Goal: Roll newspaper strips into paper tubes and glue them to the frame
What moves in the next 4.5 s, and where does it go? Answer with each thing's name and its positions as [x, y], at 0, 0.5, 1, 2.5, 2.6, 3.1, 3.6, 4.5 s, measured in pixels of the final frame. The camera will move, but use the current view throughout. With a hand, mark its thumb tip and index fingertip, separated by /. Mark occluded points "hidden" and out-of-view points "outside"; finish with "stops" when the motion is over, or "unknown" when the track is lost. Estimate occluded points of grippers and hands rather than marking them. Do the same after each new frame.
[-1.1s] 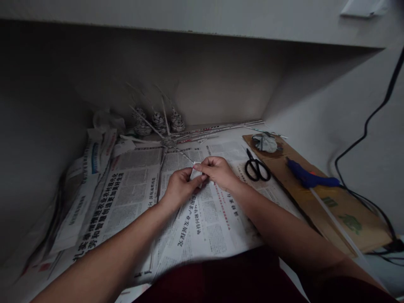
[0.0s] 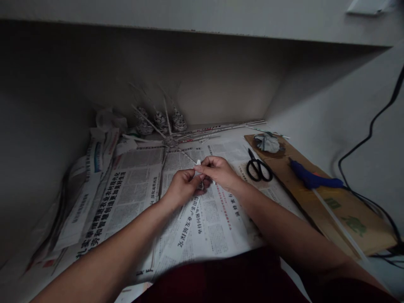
newspaper strip / paper tube: [198, 174] [198, 176] [201, 177] [205, 181] [205, 181] [205, 181] [206, 183] [206, 186]
left hand: [208, 174]/[208, 181] [212, 178]/[211, 183] [214, 179]/[212, 184] [214, 181]/[214, 186] [214, 181]/[214, 187] [214, 181]/[214, 188] stops
right hand: [195, 168]/[201, 169] [195, 168]/[202, 170] [197, 166]/[205, 169] [199, 167]/[204, 171] [201, 164]/[206, 168] [201, 166]/[202, 170] [202, 165]/[205, 169] [203, 163]/[207, 167]

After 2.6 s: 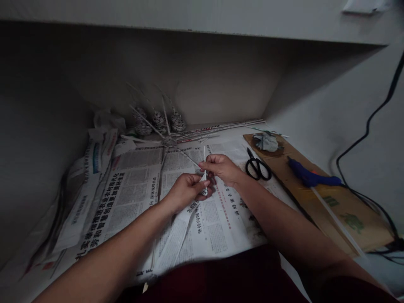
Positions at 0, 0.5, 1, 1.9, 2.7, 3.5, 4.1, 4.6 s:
newspaper strip / paper tube: [205, 181] [204, 181] [206, 183] [206, 186] [206, 186] [203, 181] [193, 178] [191, 177]
left hand: [213, 180]/[213, 186] [213, 181]/[214, 187] [214, 182]/[213, 188] [213, 182]/[213, 189] [214, 182]/[213, 190] [210, 176]/[210, 179] [199, 164]/[196, 170] [194, 160]/[192, 163]
right hand: [200, 163]/[205, 168] [200, 166]/[201, 170] [201, 164]/[204, 168] [202, 162]/[206, 166] [201, 165]/[203, 168] [202, 167]/[197, 168] [197, 178]/[204, 178] [197, 174]/[200, 175]

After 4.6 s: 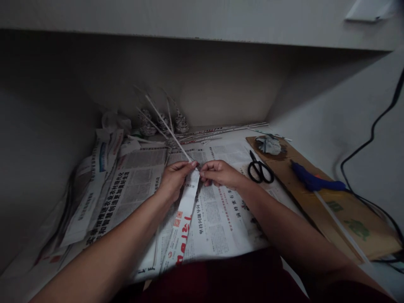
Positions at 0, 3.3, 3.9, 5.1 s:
newspaper strip / paper tube: [193, 178] [210, 178] [206, 176] [209, 186]
left hand: [197, 162]/[195, 164] [228, 132]/[227, 125] [211, 174]/[209, 172] [215, 186]/[214, 190]

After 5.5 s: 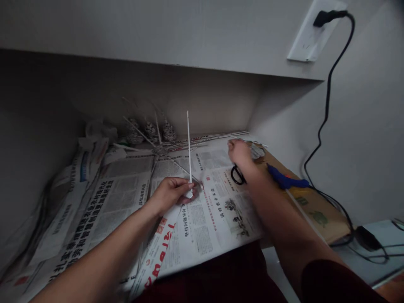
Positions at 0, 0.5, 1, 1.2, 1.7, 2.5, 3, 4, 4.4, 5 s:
left hand: [196, 185]/[198, 189] [195, 183]/[198, 184] [199, 189]/[200, 193] [200, 193]/[200, 196] [200, 195]/[202, 195] [201, 195]/[203, 196] [200, 191]/[200, 194] [200, 193]/[204, 194] [202, 196]/[204, 199] [203, 197]/[204, 199]
right hand: [228, 146]/[229, 147] [251, 149]/[252, 146] [190, 163]/[185, 165] [192, 166]/[192, 169] [192, 170]/[190, 173] [191, 172]/[189, 176] [189, 182]/[192, 183] [192, 177]/[188, 180] [193, 169]/[195, 172] [192, 172]/[195, 175]

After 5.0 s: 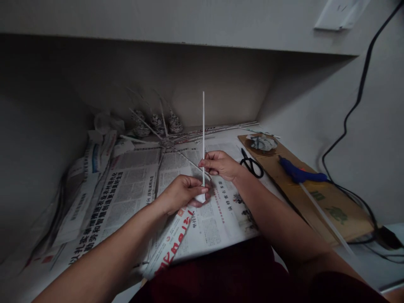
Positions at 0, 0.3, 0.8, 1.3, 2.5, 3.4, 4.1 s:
right hand: [200, 163]/[202, 166] [200, 163]/[199, 167] [200, 165]/[200, 168] [199, 165]/[200, 168] [199, 167]/[196, 170] [259, 143]/[259, 144] [199, 153]/[191, 158]

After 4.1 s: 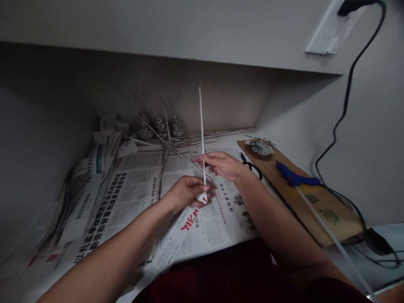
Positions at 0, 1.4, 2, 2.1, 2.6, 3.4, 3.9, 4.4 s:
right hand: [203, 156]/[195, 160] [203, 167]/[199, 170] stops

